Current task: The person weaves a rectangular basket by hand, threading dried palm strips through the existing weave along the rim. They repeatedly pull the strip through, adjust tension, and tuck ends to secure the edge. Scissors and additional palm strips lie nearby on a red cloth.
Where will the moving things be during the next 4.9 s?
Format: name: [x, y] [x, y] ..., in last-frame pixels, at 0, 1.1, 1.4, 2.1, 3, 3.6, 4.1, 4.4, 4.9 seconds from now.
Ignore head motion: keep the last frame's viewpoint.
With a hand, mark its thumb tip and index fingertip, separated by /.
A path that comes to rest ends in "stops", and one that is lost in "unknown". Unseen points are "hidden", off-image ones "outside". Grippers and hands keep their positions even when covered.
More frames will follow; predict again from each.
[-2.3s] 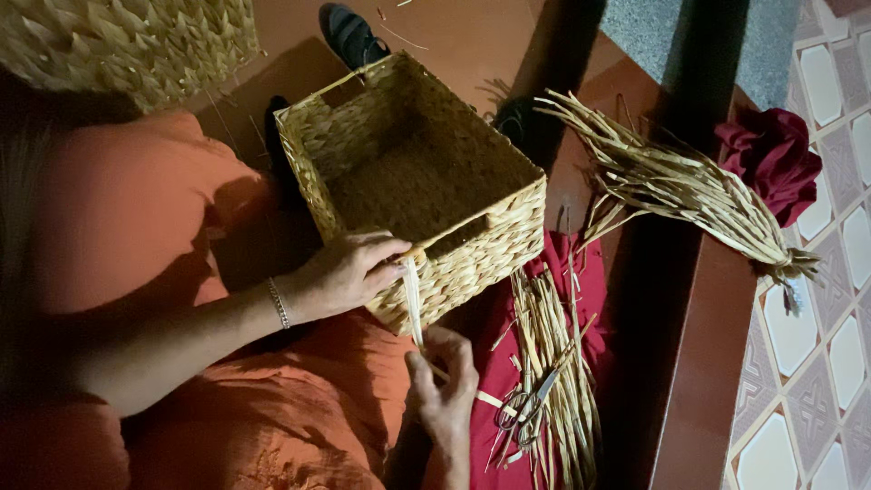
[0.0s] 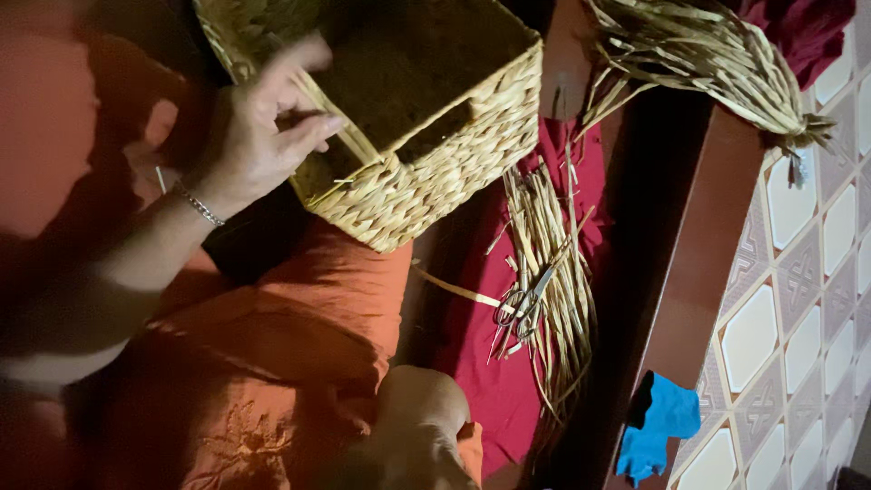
rectangular woven basket: [388, 88] [374, 58] stops
dried palm strip: [338, 120] [338, 107] [355, 143] [352, 126] [360, 122] [361, 125] [364, 130] [364, 142] [395, 179]
left hand: [341, 113]/[319, 48] [336, 179]/[357, 164] [351, 159]/[352, 155] [346, 122]/[335, 114] [362, 134]/[367, 124] [368, 156]/[376, 136] [365, 151]/[382, 130] [361, 168]/[382, 124] [364, 162]/[370, 138]
right hand: outside [369, 171]/[409, 139] [370, 168]/[416, 136] [384, 159]/[403, 140] [381, 168]/[409, 157] [382, 170]/[387, 161] [372, 168]/[379, 160] [387, 171]/[383, 173] [419, 198]/[416, 203]

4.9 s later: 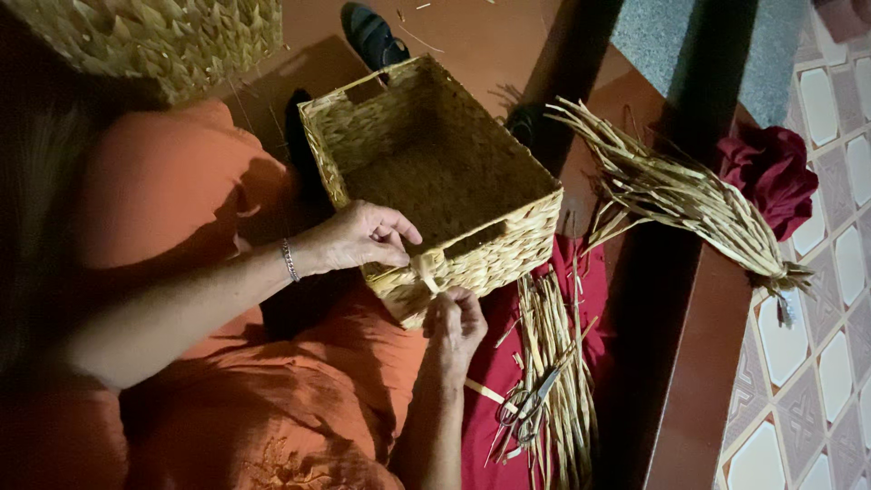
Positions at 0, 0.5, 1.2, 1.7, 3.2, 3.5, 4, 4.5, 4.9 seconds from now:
dried palm strip: [429, 279] [425, 301] [415, 286] [392, 292] [427, 241] stops
left hand: [407, 263]/[414, 244] [408, 273]/[416, 249] [408, 264]/[401, 262] [399, 287]/[408, 257] [421, 220]/[417, 200] [408, 224]/[418, 222] [414, 244]/[422, 235] [416, 245]/[424, 237] [418, 246]/[431, 235]
right hand: [446, 298]/[443, 302] [444, 335]/[441, 321] [414, 304]/[415, 316] [372, 310]/[384, 320] [425, 270]/[477, 235] [426, 269]/[470, 231] [420, 265]/[436, 261] [420, 267]/[433, 256] [418, 262]/[428, 257]

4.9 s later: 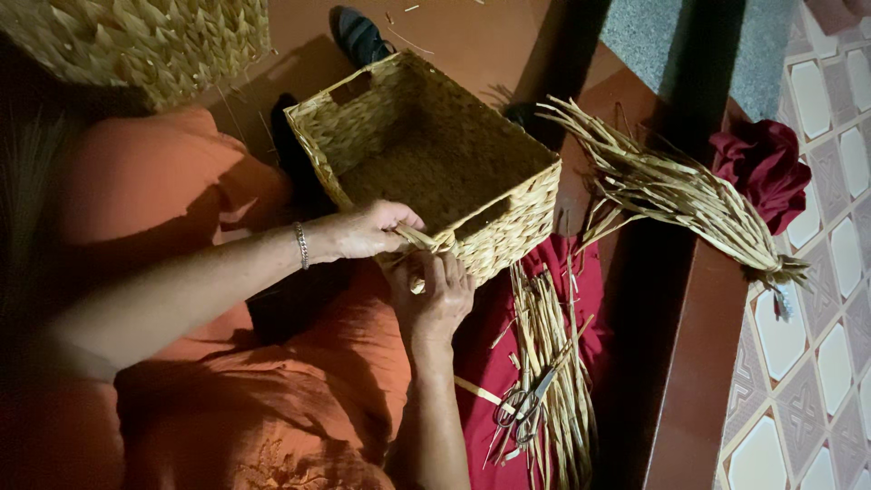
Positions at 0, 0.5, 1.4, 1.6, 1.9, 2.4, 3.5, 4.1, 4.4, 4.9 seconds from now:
dried palm strip: [415, 238] [418, 274] [403, 277] [405, 275] [401, 262] [404, 267] [397, 232] [397, 238] [398, 243] [400, 245]
left hand: [409, 247]/[421, 236] [404, 245]/[414, 241] [364, 257]/[390, 246] [388, 270]/[394, 255] [383, 258]/[385, 253] [399, 255]/[393, 255] [400, 222]/[401, 209] [381, 226]/[385, 228] [391, 239]/[398, 235] [394, 248]/[398, 240]
right hand: [407, 263]/[416, 258] [438, 284]/[428, 285] [410, 284]/[402, 294] [413, 281]/[403, 292] [405, 272]/[397, 292] [401, 280]/[392, 302] [399, 274]/[405, 255] stops

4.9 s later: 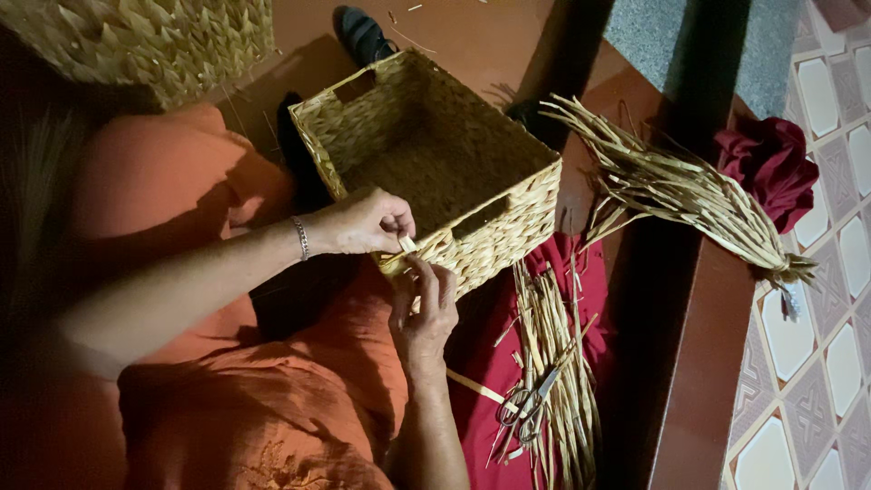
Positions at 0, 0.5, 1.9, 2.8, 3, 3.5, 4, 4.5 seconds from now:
dried palm strip: [407, 245] [409, 245] [400, 270] [401, 254] [403, 254] [407, 252] [409, 254] hidden
left hand: [401, 248]/[404, 240] [398, 250]/[412, 239] [398, 265]/[401, 251] [394, 247]/[390, 213] [395, 248]/[388, 212] [404, 244]/[403, 239] [402, 257]/[402, 250] [385, 269]/[402, 237]
right hand: [411, 277]/[415, 257] [406, 263]/[415, 261] [397, 286]/[397, 308] [415, 265]/[424, 269] [413, 262]/[425, 271] [413, 261]/[423, 271] [411, 265]/[423, 256] [404, 267]/[413, 263]

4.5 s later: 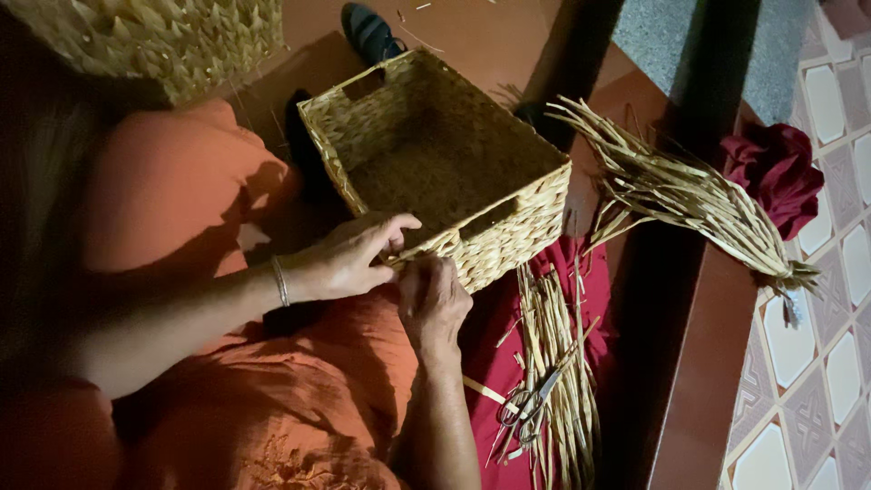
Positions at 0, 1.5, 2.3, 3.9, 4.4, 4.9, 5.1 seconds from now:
rectangular woven basket: [433, 174] [432, 181] [447, 170] [443, 150] stops
long dried palm strip: hidden hidden hidden hidden hidden [276, 199] [348, 260]
left hand: [391, 268]/[409, 237] [410, 271]/[404, 259] [431, 235]/[411, 241] [91, 124]/[72, 118] [72, 163]/[60, 155] [277, 220]/[286, 198] [324, 260]/[337, 241]
right hand: [411, 266]/[421, 263] [412, 321]/[408, 318] [428, 303]/[470, 286] unknown

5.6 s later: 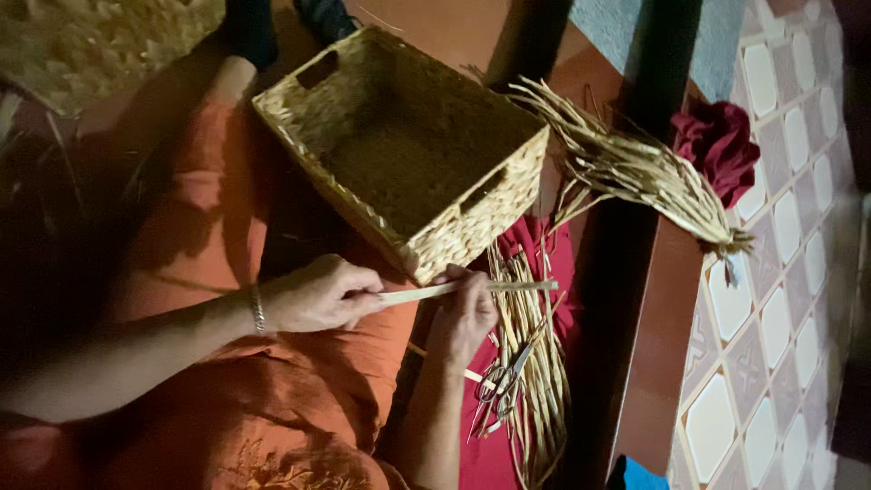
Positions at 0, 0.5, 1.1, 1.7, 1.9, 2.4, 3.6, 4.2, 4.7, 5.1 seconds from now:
long dried palm strip: [395, 297] [429, 312] [455, 332] [586, 373] [543, 378] [451, 350] [443, 343] [457, 349] [462, 355] [464, 356]
left hand: [378, 303]/[373, 309] [337, 316]/[330, 324] [329, 328]/[321, 331] [377, 279]/[383, 254] [385, 257]/[397, 241] [383, 236]/[378, 228] [394, 240]/[400, 228] [395, 237]/[402, 229] [398, 229]/[401, 228] [389, 230]/[381, 229]
right hand: [482, 277]/[457, 275] [573, 310]/[552, 297] [616, 335]/[603, 318] [668, 359]/[680, 349] [518, 296]/[521, 284] [416, 268]/[415, 263] [413, 245]/[410, 247] [409, 240]/[412, 250] [410, 239]/[411, 247] [408, 250]/[409, 252]

